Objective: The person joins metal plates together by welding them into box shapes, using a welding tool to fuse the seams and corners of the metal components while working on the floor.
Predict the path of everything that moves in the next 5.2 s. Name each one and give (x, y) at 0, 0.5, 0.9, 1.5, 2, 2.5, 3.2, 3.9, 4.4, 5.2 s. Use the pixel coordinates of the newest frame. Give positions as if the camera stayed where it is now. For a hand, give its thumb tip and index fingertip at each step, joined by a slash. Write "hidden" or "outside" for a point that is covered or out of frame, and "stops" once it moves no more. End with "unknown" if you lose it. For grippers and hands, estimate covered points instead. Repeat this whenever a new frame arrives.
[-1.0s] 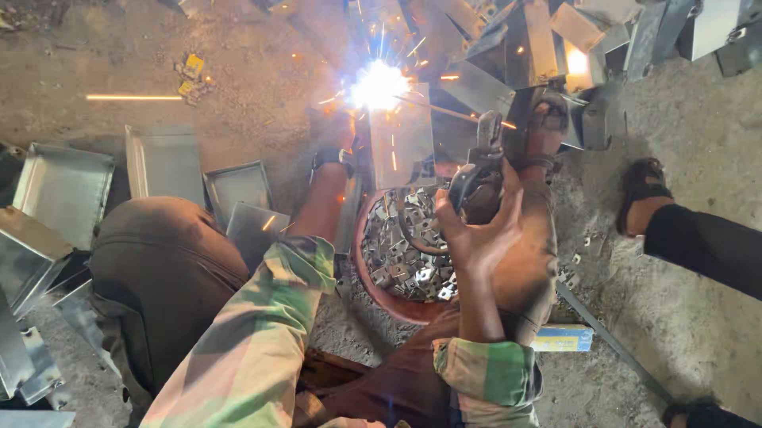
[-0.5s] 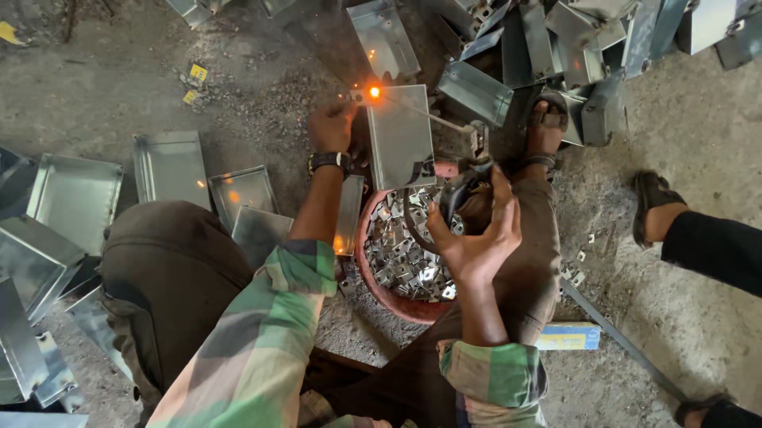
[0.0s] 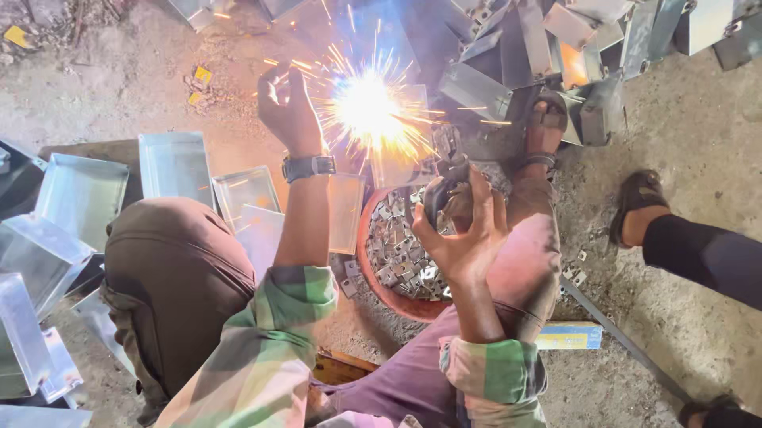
welding electrode holder with rod: (449, 170) (447, 174) (484, 172) (649, 204) (645, 204) (605, 195) (565, 178) (519, 178) (495, 167) (478, 153)
rectangular sheet metal box: (399, 140) (399, 140) (399, 140) (380, 121) (403, 137) stops
small metal tab with hole: hidden hidden hidden hidden hidden hidden (362, 162) (388, 104) (377, 96) hidden
left hand: (294, 71)/(287, 67) (302, 75)/(298, 76) (363, 82)/(361, 68) (401, 163)/(424, 135) (358, 131)/(345, 121) (397, 275)/(396, 264) (365, 167)/(357, 169) (379, 116)/(371, 106) (364, 105)/(360, 111) (357, 100)/(359, 104)
right hand: (423, 208)/(472, 166) (422, 209)/(470, 166) (459, 201)/(503, 176) (586, 204)/(661, 220) (583, 204)/(660, 217) (543, 202)/(633, 206) (514, 192)/(587, 175) (473, 206)/(535, 179) (455, 198)/(517, 167) (438, 185)/(498, 155)

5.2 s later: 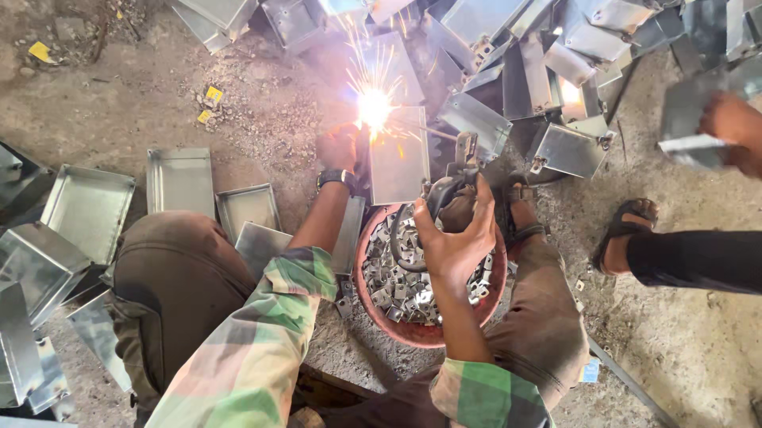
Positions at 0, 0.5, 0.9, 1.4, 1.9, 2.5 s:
welding electrode holder with rod: (460, 174) (460, 173) (452, 177) (427, 187) (405, 187) (408, 188)
left hand: (355, 128)/(356, 131) (352, 135)/(353, 132) (355, 129)/(352, 136) (334, 128)/(326, 135) (293, 146)/(281, 142) (302, 148)/(294, 142)
right hand: (422, 204)/(479, 177) (423, 202)/(475, 172) (418, 205)/(472, 174) (404, 221)/(447, 182) (387, 222)/(426, 181) (386, 222)/(431, 182)

